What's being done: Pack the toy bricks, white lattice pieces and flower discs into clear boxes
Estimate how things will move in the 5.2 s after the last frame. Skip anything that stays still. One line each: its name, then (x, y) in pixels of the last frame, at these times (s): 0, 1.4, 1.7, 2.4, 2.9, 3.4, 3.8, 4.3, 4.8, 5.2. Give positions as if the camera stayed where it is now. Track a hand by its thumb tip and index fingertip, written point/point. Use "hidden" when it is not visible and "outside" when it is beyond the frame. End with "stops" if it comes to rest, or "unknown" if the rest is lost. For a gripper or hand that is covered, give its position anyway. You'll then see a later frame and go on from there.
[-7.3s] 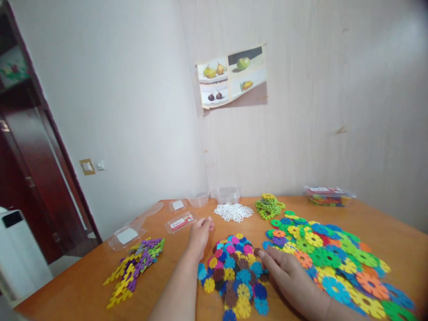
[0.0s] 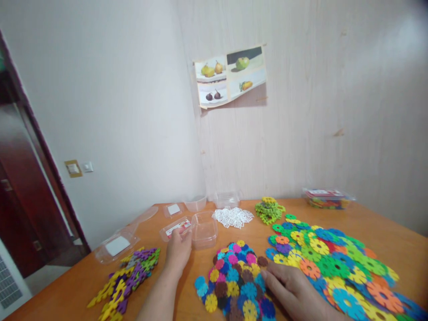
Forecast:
right hand: (261, 273)/(266, 292) (262, 270)/(272, 293) (262, 271)/(268, 294) (263, 270)/(268, 286) (245, 222)/(246, 228) (229, 208)/(232, 209) (238, 215)/(239, 213) (238, 219)/(239, 214) (234, 227)/(233, 222) (239, 222)/(235, 222)

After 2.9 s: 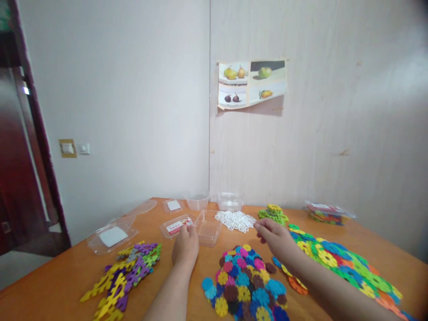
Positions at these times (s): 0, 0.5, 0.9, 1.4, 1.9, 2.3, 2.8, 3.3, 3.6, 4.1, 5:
right hand: (256, 225)/(255, 232) (235, 210)/(236, 212) (241, 219)/(241, 217) (241, 223)/(241, 218) (238, 230)/(236, 225) (243, 226)/(238, 225) (236, 232)/(237, 227) (241, 228)/(238, 227) (240, 226)/(240, 223) (239, 230)/(239, 226) (239, 225)/(240, 226)

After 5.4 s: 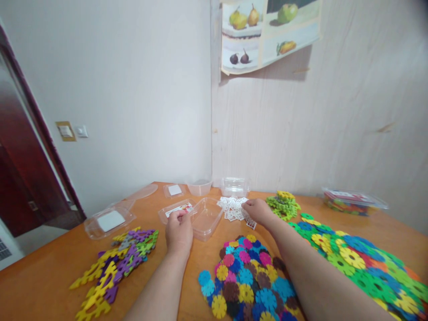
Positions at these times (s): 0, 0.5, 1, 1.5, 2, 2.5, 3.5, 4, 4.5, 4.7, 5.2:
white lattice piece: (243, 207) (202, 219) stops
white lattice piece: hidden hidden (239, 213) (237, 202) (197, 233) stops
white lattice piece: hidden hidden hidden hidden hidden hidden (237, 211) (210, 220) (200, 225) stops
white lattice piece: hidden hidden hidden hidden hidden hidden (253, 228) (253, 228) (253, 227) (251, 226) (228, 201)
right hand: (244, 205)/(247, 214) (236, 198)/(234, 198) (242, 217)/(242, 214) (238, 202)/(237, 202) (229, 220)/(227, 217) (237, 204)/(237, 211) (240, 211)/(241, 215) (236, 199)/(235, 196) (250, 229)/(257, 228) (251, 228)/(254, 224) (231, 202)/(231, 194)

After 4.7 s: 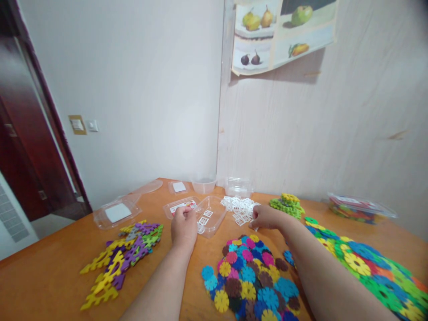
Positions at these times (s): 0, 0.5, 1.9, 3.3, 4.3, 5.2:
white lattice piece: (254, 226) (232, 199) (214, 233) stops
white lattice piece: hidden hidden hidden hidden (256, 226) (211, 215)
left hand: (191, 212)/(191, 211) (192, 212)/(192, 211) (196, 212)/(200, 207) stops
right hand: (254, 228)/(257, 224) (236, 200)/(236, 193) (253, 203)/(252, 207) (244, 195)/(243, 195) (256, 230)/(258, 227) (245, 196)/(242, 190)

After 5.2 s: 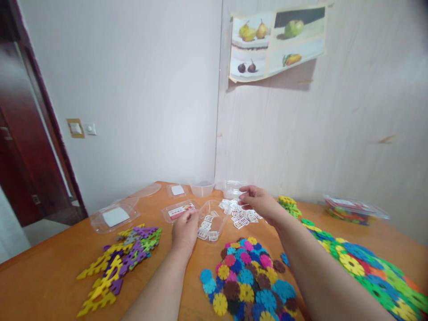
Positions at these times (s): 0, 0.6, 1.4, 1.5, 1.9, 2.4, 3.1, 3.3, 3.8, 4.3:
white lattice piece: hidden hidden (261, 227) (259, 226) (241, 198) (213, 216) stops
right hand: (243, 199)/(240, 193) (259, 219)/(258, 217) (262, 229)/(260, 224) (257, 223)/(257, 221) (243, 202)/(241, 197) (252, 220)/(254, 218) (242, 205)/(242, 207) (238, 200)/(237, 197) (254, 224)/(256, 225) (245, 204)/(244, 209)

